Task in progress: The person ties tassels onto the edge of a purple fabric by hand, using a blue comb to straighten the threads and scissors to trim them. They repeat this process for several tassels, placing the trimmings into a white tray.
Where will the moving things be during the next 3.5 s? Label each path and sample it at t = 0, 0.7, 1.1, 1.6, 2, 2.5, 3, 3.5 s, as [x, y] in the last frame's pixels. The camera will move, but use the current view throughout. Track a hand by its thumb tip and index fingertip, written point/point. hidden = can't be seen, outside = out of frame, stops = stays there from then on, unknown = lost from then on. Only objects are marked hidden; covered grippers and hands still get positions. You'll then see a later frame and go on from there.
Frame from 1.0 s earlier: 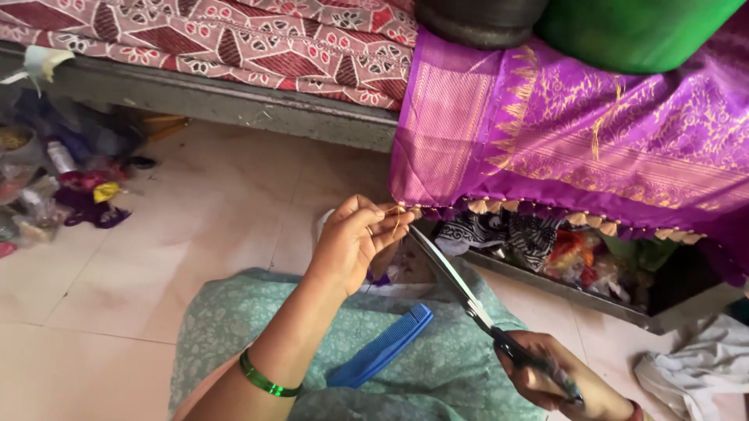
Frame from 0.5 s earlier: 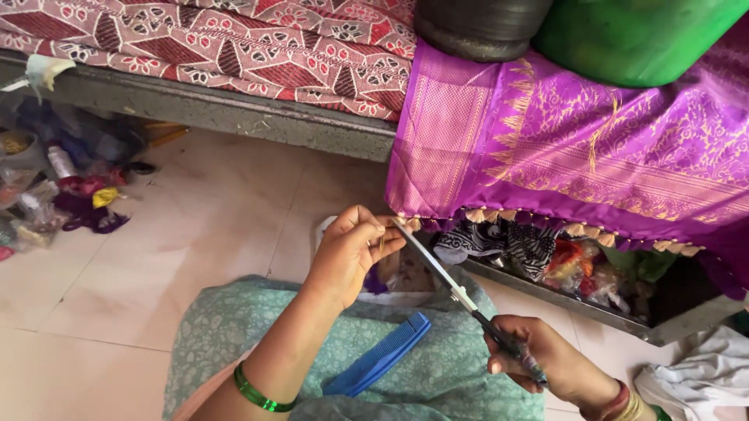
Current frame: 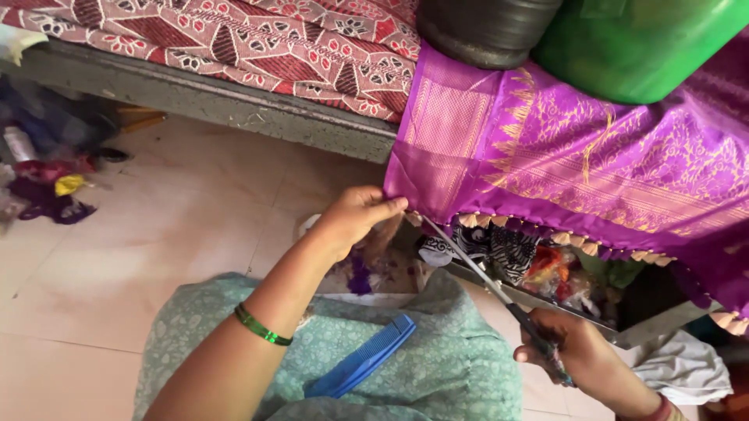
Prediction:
black-handled scissors: [506, 301] [446, 264] [428, 260] [447, 320] [434, 388] stops
short peach thread bundle: hidden hidden hidden hidden [342, 322] [329, 319] [541, 261] [572, 281]
left hand: [401, 204]/[405, 209] [393, 232]/[399, 235] [392, 232]/[398, 237] [360, 284]/[366, 289] [329, 358]/[336, 362] [309, 341]/[318, 343] [399, 216]/[394, 186] [410, 218]/[417, 219]
right hand: [516, 356]/[530, 351] [470, 322]/[504, 292] [461, 317]/[492, 282] [478, 375]/[497, 347] [489, 416]/[471, 403] [356, 306]/[348, 301] [539, 266]/[541, 263] [542, 303]/[556, 286]

